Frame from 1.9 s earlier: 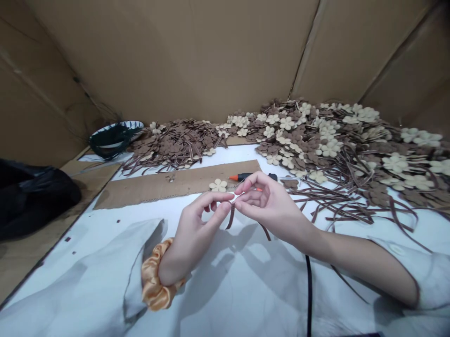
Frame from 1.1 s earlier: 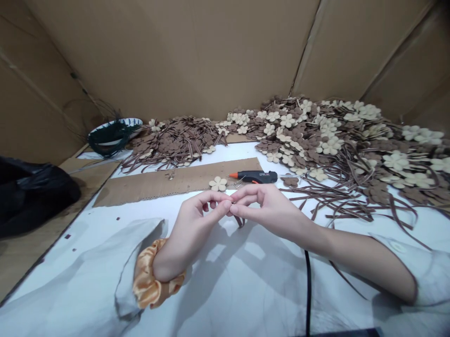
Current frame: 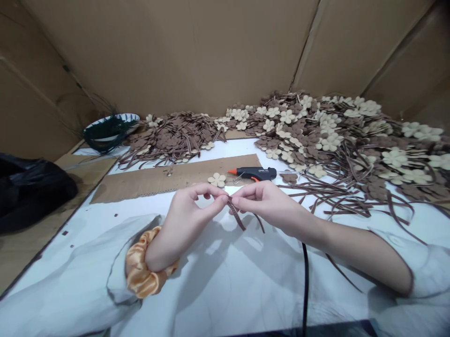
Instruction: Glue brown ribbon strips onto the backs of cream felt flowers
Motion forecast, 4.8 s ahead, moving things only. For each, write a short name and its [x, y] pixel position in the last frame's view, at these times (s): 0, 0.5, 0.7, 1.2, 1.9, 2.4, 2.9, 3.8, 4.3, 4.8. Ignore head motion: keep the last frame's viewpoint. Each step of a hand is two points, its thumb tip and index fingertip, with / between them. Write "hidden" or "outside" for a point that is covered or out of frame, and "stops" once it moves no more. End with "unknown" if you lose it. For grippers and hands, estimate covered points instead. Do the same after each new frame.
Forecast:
brown ribbon strip: [235, 209] [236, 207] [236, 206] [231, 200] [234, 199] [230, 197] [228, 194] [227, 192] [234, 209] [236, 211]
left hand: [228, 197]/[228, 203] [231, 198]/[229, 200] [231, 194]/[232, 203] [226, 190]/[224, 199] [230, 190]/[228, 200] [222, 185]/[222, 196] [219, 182]/[217, 190] [217, 180]/[214, 190] [228, 196]/[226, 208] [232, 197]/[228, 210]
right hand: [232, 203]/[230, 215] [229, 208]/[231, 216] [230, 208]/[232, 216] [230, 199]/[228, 214] [231, 202]/[228, 212] [231, 200]/[227, 209] [232, 195]/[225, 204] [229, 210]/[225, 208] [229, 207]/[226, 211] [231, 208]/[230, 216]

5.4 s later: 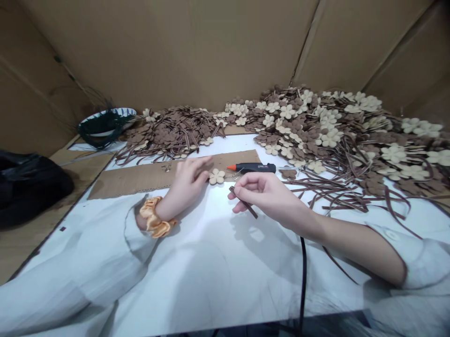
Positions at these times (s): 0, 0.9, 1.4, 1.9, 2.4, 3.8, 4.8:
cream felt flower: [217, 176] [231, 204] [231, 206] [230, 202] [230, 203] [231, 201] [227, 200]
left hand: [210, 171]/[213, 160] [225, 200]/[226, 208] [227, 201]/[229, 206] [229, 201]/[227, 205] [230, 205]/[231, 214] [237, 206]/[235, 207] [230, 202]/[228, 212]
right hand: [232, 190]/[236, 195] [233, 201]/[230, 203] [238, 207]/[238, 210] [239, 204]/[239, 211] [241, 200]/[239, 211] [240, 202]/[244, 207] [232, 202]/[241, 198]

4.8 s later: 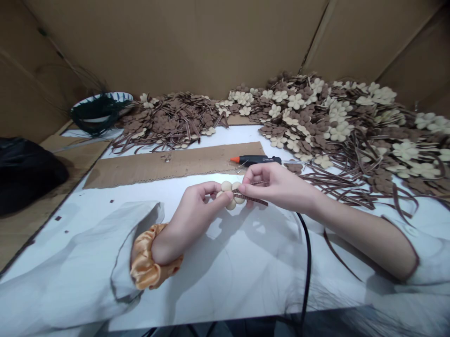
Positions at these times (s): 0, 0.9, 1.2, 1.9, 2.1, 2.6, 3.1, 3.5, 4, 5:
black hot glue gun: [262, 160] [262, 160] [262, 160] [262, 160] [262, 160] [262, 160] [262, 160] [262, 160] [265, 166] [294, 149]
brown ribbon strip: [247, 197] [245, 187] [243, 186] [237, 181] [236, 178] [233, 168] [236, 180] [224, 163] [190, 151] hidden
cream felt flower: [231, 194] [229, 196] [233, 191] [224, 187] [221, 183] [219, 179] [224, 186] [207, 163] [178, 146] hidden
left hand: [233, 196]/[231, 206] [232, 196]/[232, 204] [237, 194]/[237, 200] [229, 182]/[220, 199] [226, 179]/[220, 195] [224, 176]/[219, 193] [229, 187]/[223, 198] [214, 165]/[207, 173] [190, 154]/[193, 137] [173, 103]/[173, 99]
right hand: [236, 196]/[245, 192] [236, 200]/[239, 202] [238, 191]/[241, 195] [240, 172]/[243, 185] [241, 165]/[246, 179] [241, 173]/[240, 170] [239, 170]/[245, 177] [271, 171]/[280, 179] [262, 182]/[281, 188] [293, 170]/[303, 179]

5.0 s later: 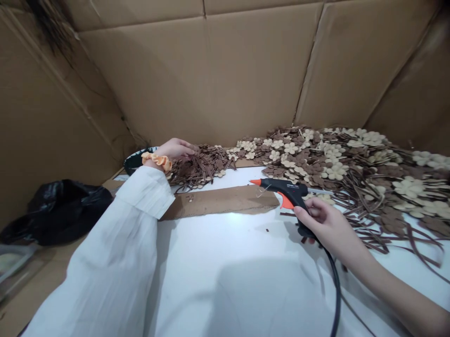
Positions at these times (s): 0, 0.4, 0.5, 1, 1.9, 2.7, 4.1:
black hot glue gun: [288, 191] [298, 187] [300, 187] [304, 186] [313, 184] [303, 199] [315, 193]
cream felt flower with ribbon tails: hidden hidden hidden hidden [254, 147] [245, 205] hidden
left hand: [197, 155]/[197, 152] [194, 140]/[192, 143] [195, 140]/[193, 143] [202, 145]/[201, 145] [252, 147]/[251, 146] [246, 207]/[248, 199] [242, 136]/[241, 139]
right hand: [293, 208]/[306, 217] [301, 206]/[309, 213] [303, 205]/[306, 209] [304, 203]/[306, 208] [308, 199]/[312, 204] [295, 209]/[305, 224] [301, 204]/[306, 217]

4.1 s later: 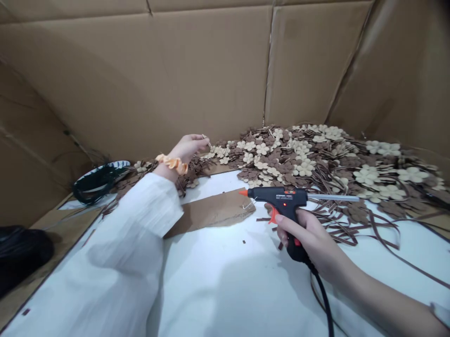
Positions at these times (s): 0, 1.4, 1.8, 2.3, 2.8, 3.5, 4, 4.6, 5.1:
black hot glue gun: [285, 200] [275, 228] [277, 229] stops
left hand: [211, 144]/[211, 147] [230, 245]/[228, 219] [232, 246]/[231, 220] [230, 240]/[227, 225] stops
right hand: [273, 213]/[280, 226] [259, 243]/[268, 256] [261, 242]/[271, 256] [262, 241]/[272, 255] [262, 242]/[273, 255] [263, 242]/[281, 262] stops

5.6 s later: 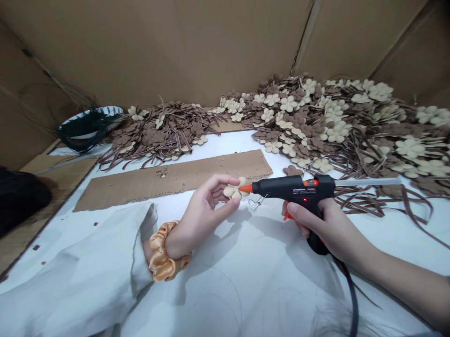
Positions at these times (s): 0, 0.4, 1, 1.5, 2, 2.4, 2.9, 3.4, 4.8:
black hot glue gun: [304, 192] [305, 194] [302, 201] [294, 173] [270, 165] [268, 166] [263, 167] stops
cream felt flower: [235, 188] [234, 188] [236, 189] [218, 172] [219, 174] [218, 173] [212, 170] [212, 170] [209, 175]
left hand: [244, 199]/[239, 186] [242, 197]/[237, 185] [239, 200]/[238, 188] [224, 181]/[221, 163] [220, 184]/[218, 167] [217, 182]/[216, 167] [211, 177]/[209, 164] [212, 177]/[209, 165] [217, 199]/[215, 197]
right hand: [283, 203]/[291, 220] [284, 205]/[282, 210] [282, 213]/[274, 207] [281, 191]/[289, 196] [261, 175]/[272, 187] [260, 174]/[279, 186] [324, 141]/[330, 155] [322, 160]/[311, 158] [223, 197]/[212, 191]

